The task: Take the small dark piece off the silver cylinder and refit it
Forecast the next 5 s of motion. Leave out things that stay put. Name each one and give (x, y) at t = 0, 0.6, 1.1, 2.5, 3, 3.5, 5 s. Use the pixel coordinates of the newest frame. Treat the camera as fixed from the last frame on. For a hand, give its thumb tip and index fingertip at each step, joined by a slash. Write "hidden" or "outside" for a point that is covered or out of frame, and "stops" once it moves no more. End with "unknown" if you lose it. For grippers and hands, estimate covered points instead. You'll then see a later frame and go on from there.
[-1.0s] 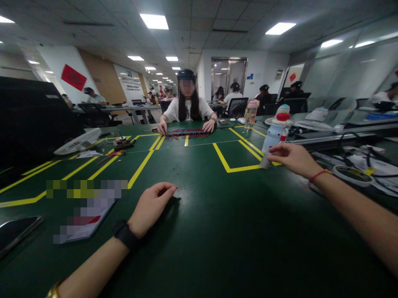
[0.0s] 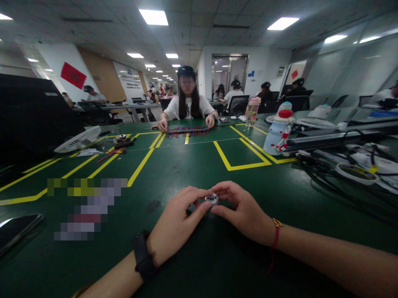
silver metal cylinder: (212, 203) (212, 207) (213, 206) (292, 162) stops
left hand: (209, 203)/(216, 196) (199, 192)/(199, 193) (206, 211)/(207, 210) (169, 179)/(171, 183) stops
right hand: (215, 212)/(212, 192) (214, 218)/(208, 197) (213, 222)/(206, 193) (254, 155)/(248, 152) (294, 153)/(296, 153) (295, 153)/(298, 153) (297, 155)/(294, 154)

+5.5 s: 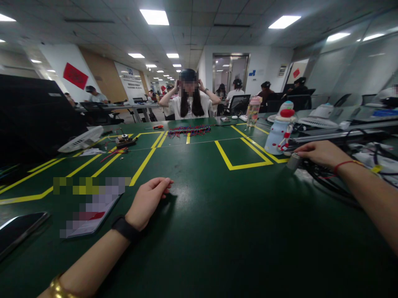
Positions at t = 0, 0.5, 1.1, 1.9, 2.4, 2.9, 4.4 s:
silver metal cylinder: (293, 162) (293, 162) (247, 168) (215, 200) (231, 180) hidden (294, 162)
small dark ring piece: hidden hidden hidden (206, 184) (207, 207) (207, 207) hidden
left hand: (171, 180)/(174, 182) (171, 179)/(174, 182) (172, 179)/(175, 183) (204, 189)/(208, 188) (199, 199)/(202, 191) (172, 180)/(172, 177) (173, 181)/(173, 179)
right hand: (299, 153)/(297, 153) (295, 153)/(301, 155) (252, 168)/(250, 159) (216, 213)/(213, 190) (231, 186)/(230, 171) (281, 156)/(294, 148) (296, 154)/(297, 153)

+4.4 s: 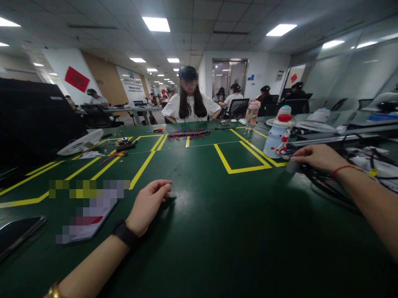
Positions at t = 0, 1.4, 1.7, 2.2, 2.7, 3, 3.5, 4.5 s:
silver metal cylinder: (292, 166) (289, 164) (232, 180) (212, 201) (211, 202) (212, 202) (278, 157) (294, 165)
left hand: (172, 185)/(172, 183) (172, 185)/(173, 183) (176, 186)/(176, 184) (207, 196)/(212, 194) (201, 188)/(203, 189) (206, 211)/(207, 212) (177, 185)/(180, 188) (178, 187)/(179, 190)
right hand: (294, 158)/(295, 157) (288, 161)/(293, 156) (238, 180)/(236, 171) (214, 212)/(212, 187) (214, 212)/(211, 189) (215, 214)/(210, 190) (270, 161)/(277, 154) (218, 214)/(209, 218)

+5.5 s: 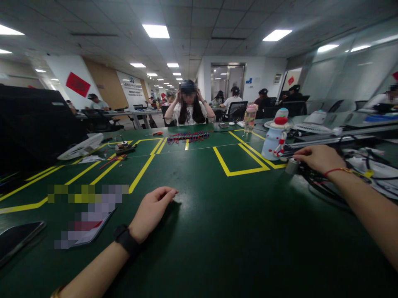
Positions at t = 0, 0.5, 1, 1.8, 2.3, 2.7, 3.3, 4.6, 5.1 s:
silver metal cylinder: (291, 166) (291, 166) (290, 166) (210, 208) (212, 206) (252, 166) hidden (292, 167) (292, 167)
small dark ring piece: hidden hidden hidden (209, 200) (204, 213) (204, 214) (204, 214) hidden hidden
left hand: (176, 191)/(178, 193) (176, 191)/(178, 193) (177, 191)/(178, 193) (207, 200)/(212, 199) (203, 212)/(207, 209) (172, 186)/(177, 181) (168, 184)/(171, 183) (171, 188)/(172, 185) (171, 188)/(172, 185)
right hand: (294, 158)/(296, 157) (291, 157)/(295, 159) (290, 162)/(293, 158) (210, 220)/(210, 191) (214, 217)/(209, 197) (248, 172)/(250, 161) (278, 161)/(287, 154) (293, 158)/(295, 156) (294, 159)/(297, 158)

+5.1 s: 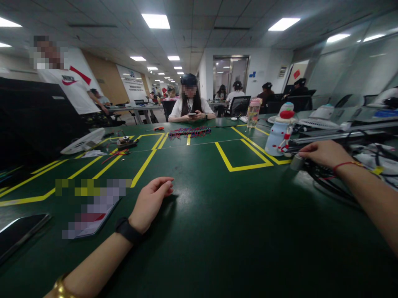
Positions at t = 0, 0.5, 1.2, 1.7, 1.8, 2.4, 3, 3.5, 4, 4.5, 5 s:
silver metal cylinder: (297, 163) (297, 163) (226, 186) (212, 200) (211, 201) (237, 178) (292, 164) stops
small dark ring piece: hidden hidden hidden (211, 192) (205, 185) (206, 207) (206, 207) hidden hidden hidden hidden
left hand: (173, 182)/(174, 179) (173, 182)/(174, 180) (174, 183)/(175, 181) (207, 191)/(214, 193) (202, 187)/(207, 188) (191, 190)/(194, 189) (176, 183)/(178, 185) stops
right hand: (299, 155)/(302, 154) (299, 155)/(300, 154) (232, 188)/(228, 176) (212, 213)/(213, 191) (214, 211)/(214, 190) (235, 183)/(234, 171) (250, 170)/(252, 158) (258, 157)/(256, 159) (294, 154)/(295, 155) (290, 156)/(295, 155) (295, 156)/(297, 157)

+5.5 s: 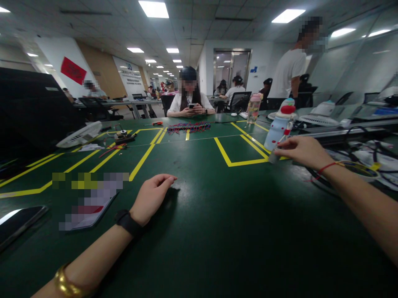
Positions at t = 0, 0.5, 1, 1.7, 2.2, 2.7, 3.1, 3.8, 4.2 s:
silver metal cylinder: (274, 156) (209, 194) (214, 193) (254, 160) (268, 160) (279, 161) (286, 161) stops
small dark ring piece: hidden (209, 186) (203, 179) (206, 201) (206, 201) hidden hidden hidden hidden
left hand: (175, 178)/(177, 179) (181, 178)/(185, 177) (202, 183)/(205, 182) (186, 182)/(188, 180) (173, 176)/(175, 178) stops
right hand: (274, 154)/(277, 151) (213, 203)/(208, 181) (215, 202)/(209, 184) (251, 166)/(251, 156) (260, 158)/(264, 149) (250, 161)/(245, 160) (292, 150)/(290, 147) stops

